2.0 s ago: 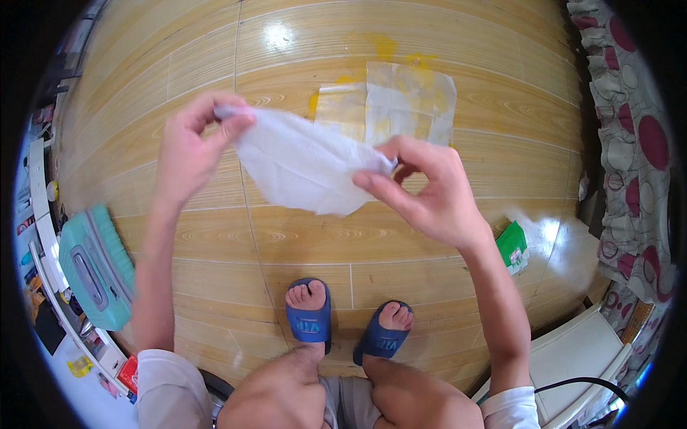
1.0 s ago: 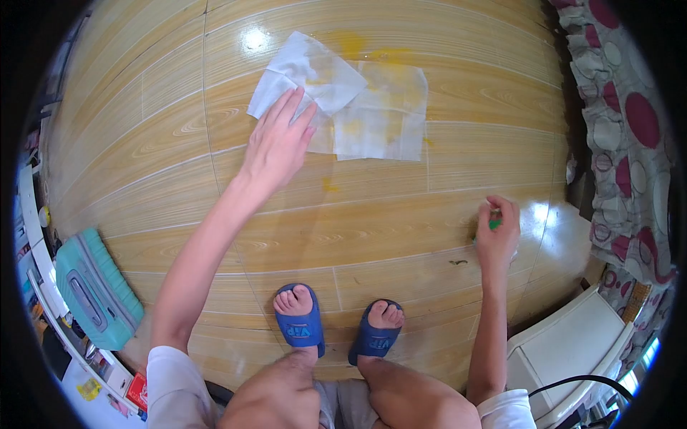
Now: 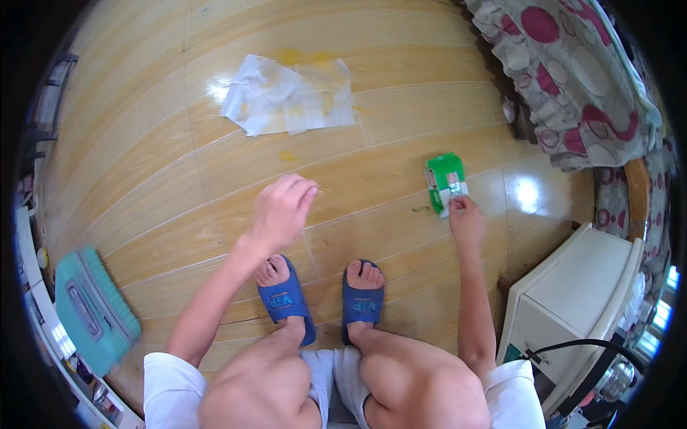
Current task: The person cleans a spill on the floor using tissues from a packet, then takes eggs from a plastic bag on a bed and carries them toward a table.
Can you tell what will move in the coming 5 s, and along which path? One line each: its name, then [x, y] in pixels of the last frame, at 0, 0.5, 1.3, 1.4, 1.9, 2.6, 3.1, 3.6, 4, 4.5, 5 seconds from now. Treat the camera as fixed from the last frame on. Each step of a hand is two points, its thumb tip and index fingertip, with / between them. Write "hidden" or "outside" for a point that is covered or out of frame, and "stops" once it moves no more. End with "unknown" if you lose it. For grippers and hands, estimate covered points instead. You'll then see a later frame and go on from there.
white tissue sheet: [260, 91] [260, 91] [253, 84] [254, 81] [259, 128] [267, 134] [268, 134] [265, 130] [267, 111] hidden hidden
yellow-stained tissues: [318, 97] [318, 97] [318, 97] [314, 89] [296, 127] [296, 135] [296, 133] [291, 133] [292, 114] [298, 84] [298, 84]
green tissue packet: [447, 183] [439, 168] stops
left hand: [313, 189]/[312, 185] [323, 198]/[321, 195] [261, 112]/[258, 94] [261, 109]/[261, 92] [271, 156]/[275, 149] [269, 159]/[269, 154] [259, 154]/[255, 146] [272, 157]/[273, 149] [273, 138]/[283, 123] [286, 107]/[291, 98] [312, 172]/[306, 154]
right hand: [452, 203]/[458, 204] [442, 174]/[448, 171] [314, 130]/[307, 116] [301, 114]/[295, 99] [316, 156]/[301, 143] [306, 150]/[304, 143] [309, 144]/[315, 136] [295, 155]/[294, 146] [296, 140]/[291, 119] [309, 113]/[302, 99] [397, 180]/[401, 162]

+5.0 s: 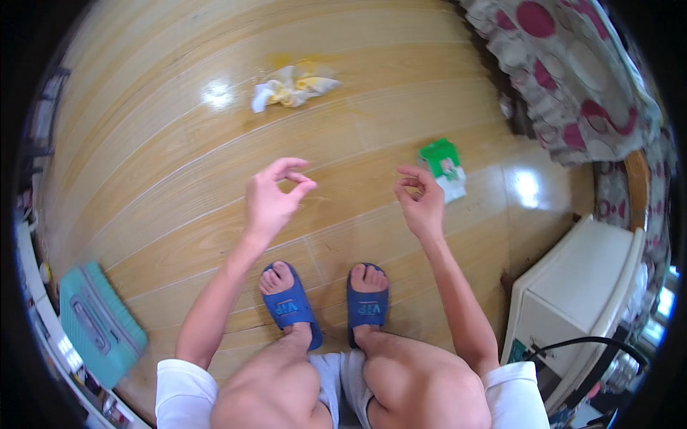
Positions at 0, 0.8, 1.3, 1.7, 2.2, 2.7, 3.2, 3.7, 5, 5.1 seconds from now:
green tissue packet: [442, 169] [442, 169] [437, 163] [441, 164] [442, 163] [453, 178] [447, 197] [460, 224] stops
small crumpled white tissue: hidden hidden hidden hidden hidden [476, 182] [507, 186] [385, 203] outside outside
left hand: [311, 183]/[304, 164] [314, 184]/[319, 177] [319, 186]/[325, 180] [320, 192]/[327, 189] [322, 190]/[329, 190] [316, 204]/[324, 203] [306, 205]/[316, 206] outside/[82, 342] unknown
right hand: [397, 185]/[401, 168] [456, 189]/[461, 182] [448, 170]/[447, 164] [442, 161]/[444, 163] [445, 160]/[449, 162] [456, 180]/[461, 180] [524, 208]/[522, 208] [117, 368]/[100, 345] unknown

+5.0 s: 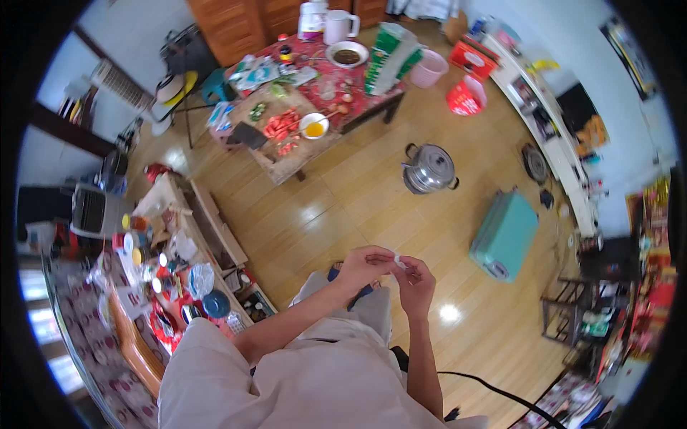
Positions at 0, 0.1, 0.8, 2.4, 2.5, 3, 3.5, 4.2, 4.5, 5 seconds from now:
small crumpled white tissue: [398, 261] [381, 251] [327, 231] [424, 90] [432, 60] [442, 54] [442, 54] hidden hidden hidden
left hand: [391, 262]/[393, 253] [358, 250]/[359, 240] [284, 222]/[281, 217] [463, 49]/[463, 49] [467, 30]/[465, 32] [469, 60]/[470, 63] [505, 73]/[497, 74] [504, 151]/[498, 152] [484, 138]/[481, 140] [539, 208]/[537, 209]
right hand: [394, 266]/[400, 257] [365, 252]/[369, 244] [289, 219]/[281, 207] [493, 98]/[494, 100] [495, 90]/[496, 94] [492, 70]/[495, 73] [514, 111]/[514, 116] [516, 233]/[514, 235] [537, 244]/[536, 245] [561, 271]/[559, 273]

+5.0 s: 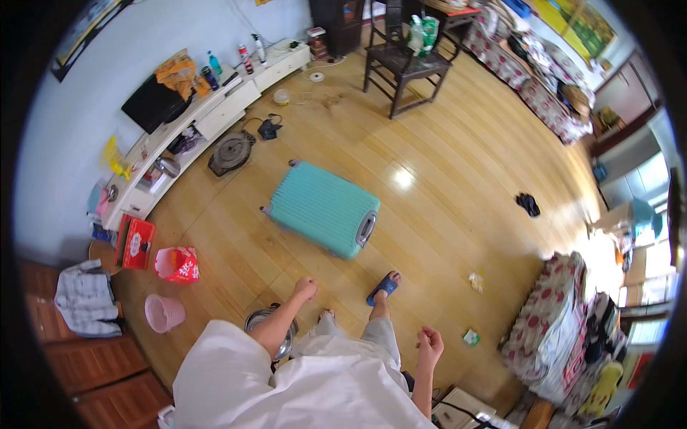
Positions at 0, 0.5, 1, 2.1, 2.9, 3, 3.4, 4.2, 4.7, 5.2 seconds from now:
left hand: [314, 280]/[317, 284] [363, 260]/[364, 262] [399, 168]/[396, 171] [449, 88]/[448, 89] [478, 47]/[479, 47] [481, 46]/[484, 46] [480, 51]/[484, 52] [550, 109]/[550, 108] [547, 126]/[548, 126] [541, 138]/[543, 138]
right hand: [422, 329]/[424, 325] [501, 234]/[502, 232] [513, 146]/[512, 142] [518, 60]/[517, 59] [524, 42]/[523, 41] [523, 36]/[523, 35] outside [558, 7]/[559, 5] [569, 17]/[571, 15] [565, 11]/[568, 11]

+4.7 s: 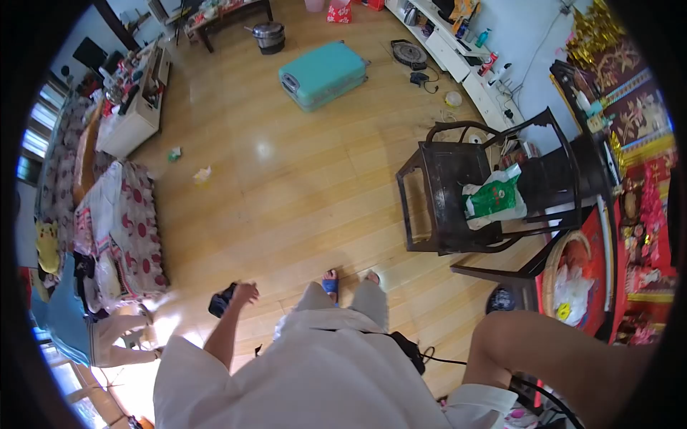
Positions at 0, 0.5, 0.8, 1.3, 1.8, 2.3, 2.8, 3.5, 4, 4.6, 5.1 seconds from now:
left hand: [256, 281]/[258, 292] [247, 237]/[245, 246] [227, 231]/[232, 239] [194, 154]/[196, 160] [184, 133]/[186, 136] [176, 143]/[180, 148] [144, 197]/[147, 197] [168, 191]/[172, 194] [132, 237]/[136, 236] [115, 240]/[118, 241] [78, 237]/[77, 237]

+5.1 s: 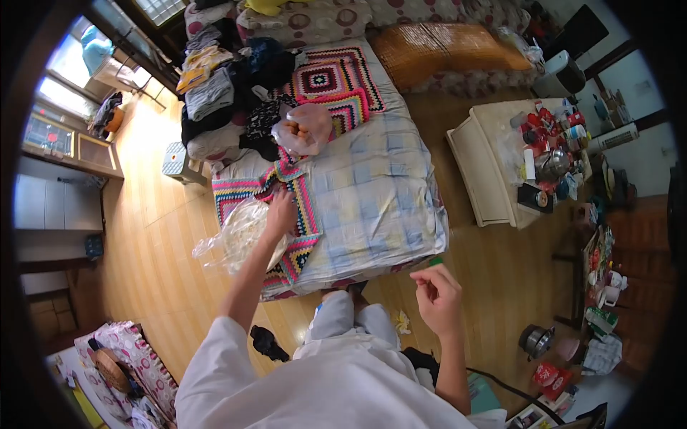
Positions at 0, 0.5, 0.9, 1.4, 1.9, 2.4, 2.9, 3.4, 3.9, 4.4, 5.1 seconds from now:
brown egg: hidden hidden hidden [320, 164] [369, 185] [431, 213] [346, 157] [349, 161] [513, 257] [574, 331] [613, 293]
brown egg: hidden hidden hidden hidden hidden hidden hidden [308, 141] [485, 243] [574, 318] [613, 281]
left hand: [292, 199]/[292, 192] [306, 131]/[307, 124] [310, 123]/[311, 110] [322, 166]/[321, 145] [317, 146]/[317, 136] [316, 121]/[318, 123] [309, 126]/[310, 114] [310, 135]/[311, 140] [488, 222]/[490, 242] [580, 309]/[576, 316] [614, 280]/[613, 283]
right hand: [423, 280]/[416, 272] [372, 214]/[366, 207] [358, 200]/[354, 193] [339, 157]/[326, 158] [384, 172]/[377, 180] [443, 209]/[436, 207] [357, 152]/[351, 149] [359, 153]/[348, 153] [509, 263]/[513, 238] [572, 332]/[578, 324] [615, 299]/[612, 292]

